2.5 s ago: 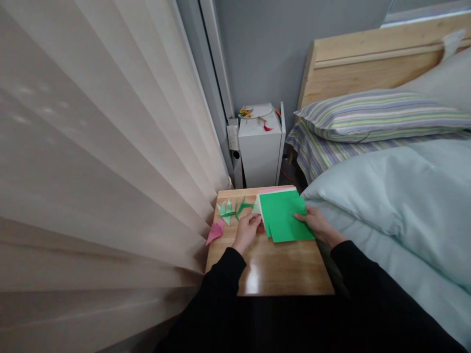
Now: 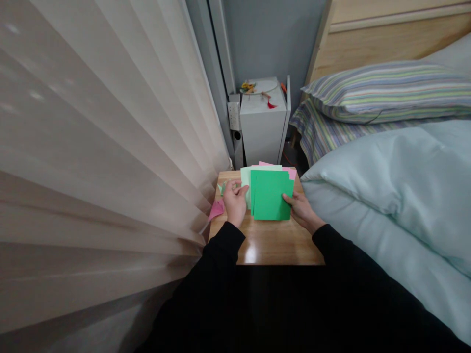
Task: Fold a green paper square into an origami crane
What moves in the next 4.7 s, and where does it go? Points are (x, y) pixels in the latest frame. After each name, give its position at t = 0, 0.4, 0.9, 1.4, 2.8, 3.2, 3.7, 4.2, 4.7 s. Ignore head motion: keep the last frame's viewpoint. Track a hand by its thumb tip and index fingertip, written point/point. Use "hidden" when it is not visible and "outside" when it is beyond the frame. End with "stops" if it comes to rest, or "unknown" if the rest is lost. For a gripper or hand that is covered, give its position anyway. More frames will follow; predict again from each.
stack of green and pink origami paper: (271, 193) (270, 193) (273, 191) (276, 189) (281, 197) (281, 196) (270, 193) stops
pale green paper square: (247, 183) (245, 182) (247, 182) (250, 180) (243, 178) (254, 195) (266, 201) (269, 224) (267, 220)
left hand: (248, 187)/(241, 184) (245, 185)/(240, 186) (244, 190)/(244, 183) (246, 190)/(247, 180) (229, 188)/(232, 189) (239, 199)/(239, 205) (256, 208)/(256, 206) (255, 229)/(255, 221) (252, 222)/(253, 217)
right hand: (280, 195)/(279, 191) (280, 195)/(279, 191) (284, 192)/(285, 189) (285, 191)/(286, 189) (290, 199)/(293, 195) (286, 194)/(288, 195) (277, 202)/(274, 203) (278, 222)/(285, 217) (274, 219)/(278, 208)

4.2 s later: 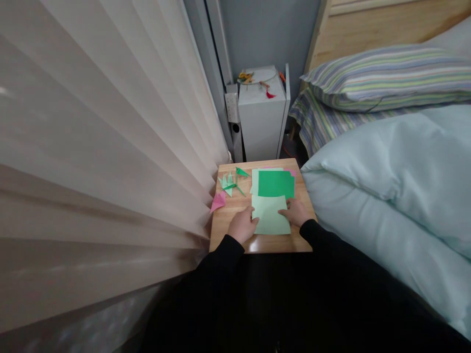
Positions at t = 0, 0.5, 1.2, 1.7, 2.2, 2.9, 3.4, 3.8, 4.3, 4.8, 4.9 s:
pale green paper square: (270, 215) (268, 211) (258, 199) (253, 203) (266, 211) (268, 218) stops
left hand: (257, 219)/(257, 212) (254, 213)/(254, 208) (249, 199)/(250, 193) (253, 195)/(254, 194) (265, 202)/(267, 211) (259, 201)/(257, 191) (259, 201)/(256, 195) (259, 201)/(258, 194) (259, 201)/(258, 196) stops
right hand: (278, 212)/(286, 207) (275, 209)/(278, 199) (268, 209)/(268, 205) (266, 226)/(253, 199) (266, 204)/(268, 194) (265, 204)/(263, 202) (265, 204)/(263, 205) (265, 204)/(265, 205) (265, 204)/(266, 207) (261, 211)/(259, 208) (262, 210)/(260, 209)

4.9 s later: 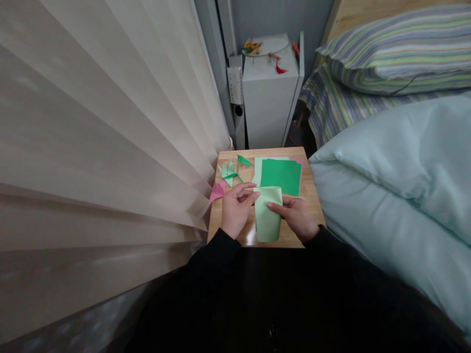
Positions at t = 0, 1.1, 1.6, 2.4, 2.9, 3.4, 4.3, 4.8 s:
pale green paper square: (268, 213) (270, 213) (267, 215) (265, 218) (265, 218) (267, 219) (270, 227) (270, 218)
left hand: (261, 193)/(257, 187) (265, 197)/(261, 192) (263, 193)/(259, 194) (263, 195)/(259, 198) (264, 196)/(260, 198) (264, 196)/(261, 199) (261, 194)/(260, 198) (271, 212)/(274, 205)
right hand: (265, 204)/(263, 202) (267, 203)/(265, 204) (263, 207)/(262, 199) (274, 196)/(270, 204) (272, 198)/(270, 204) (272, 197)/(275, 207) (263, 211)/(270, 218) (276, 207)/(274, 194)

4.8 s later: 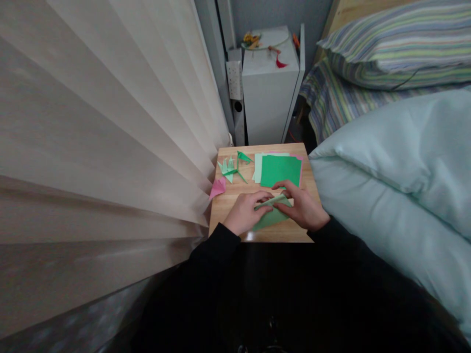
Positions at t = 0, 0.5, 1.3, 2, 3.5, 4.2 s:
pale green paper square: (271, 213) (276, 211) (280, 214) (282, 210) (272, 196) (273, 216)
left hand: (271, 207)/(274, 200) (277, 198)/(272, 196) (276, 206)/(271, 207) (273, 199)/(271, 189) (272, 191)/(268, 197) (271, 197)/(268, 209)
right hand: (277, 202)/(274, 189) (271, 196)/(281, 188) (270, 196)/(279, 190) (277, 201)/(283, 197) (267, 204)/(267, 207) (275, 194)/(283, 194)

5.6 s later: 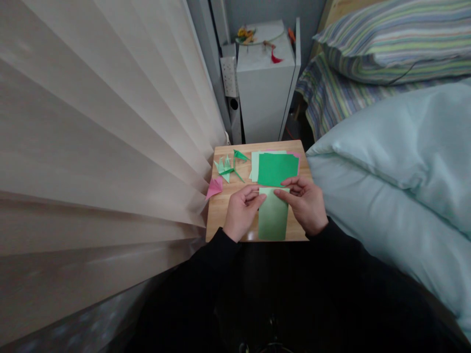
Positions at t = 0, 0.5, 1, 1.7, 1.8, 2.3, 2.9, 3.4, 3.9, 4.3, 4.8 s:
pale green paper square: (273, 213) (272, 215) (269, 211) (270, 214) (270, 214) (272, 233) (267, 212) (261, 199) (262, 205) (275, 199) (272, 207)
left hand: (269, 195)/(267, 194) (268, 196)/(266, 186) (263, 193)/(261, 186) (264, 193)/(262, 186) (263, 194)/(262, 186) (271, 203)/(268, 205) (259, 200)/(263, 191) (259, 187)/(257, 189) (263, 190)/(261, 189) (277, 200)/(275, 186) (266, 196)/(275, 195)
right hand: (273, 190)/(282, 185) (272, 190)/(281, 185) (269, 192)/(278, 200) (274, 187)/(280, 195) (274, 188)/(280, 195) (259, 205)/(263, 214) (274, 206)/(275, 212) (277, 185)/(279, 190) (267, 195)/(274, 201) (273, 190)/(278, 196) (279, 188)/(278, 183)

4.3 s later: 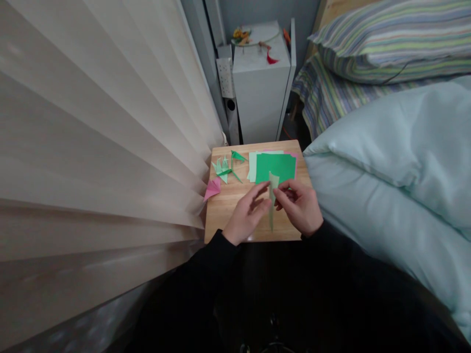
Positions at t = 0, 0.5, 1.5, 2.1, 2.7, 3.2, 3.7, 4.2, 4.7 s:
pale green paper square: (273, 199) (270, 207) (264, 203) (265, 204) (264, 210) (250, 197) (269, 196) (268, 210) (271, 187)
left hand: (274, 201)/(272, 186) (264, 196)/(273, 195) (260, 194)/(254, 184) (258, 190)/(256, 179) (259, 191)/(258, 179) (233, 179)/(228, 168) (247, 189)/(246, 182) (268, 199)/(271, 202) (263, 192)/(265, 181)
right hand: (270, 190)/(276, 196) (276, 188)/(275, 183) (271, 198)/(264, 190) (270, 195)/(262, 182) (267, 199)/(256, 188) (275, 192)/(268, 193) (284, 183)/(292, 173) (267, 196)/(274, 187) (278, 195)/(274, 198)

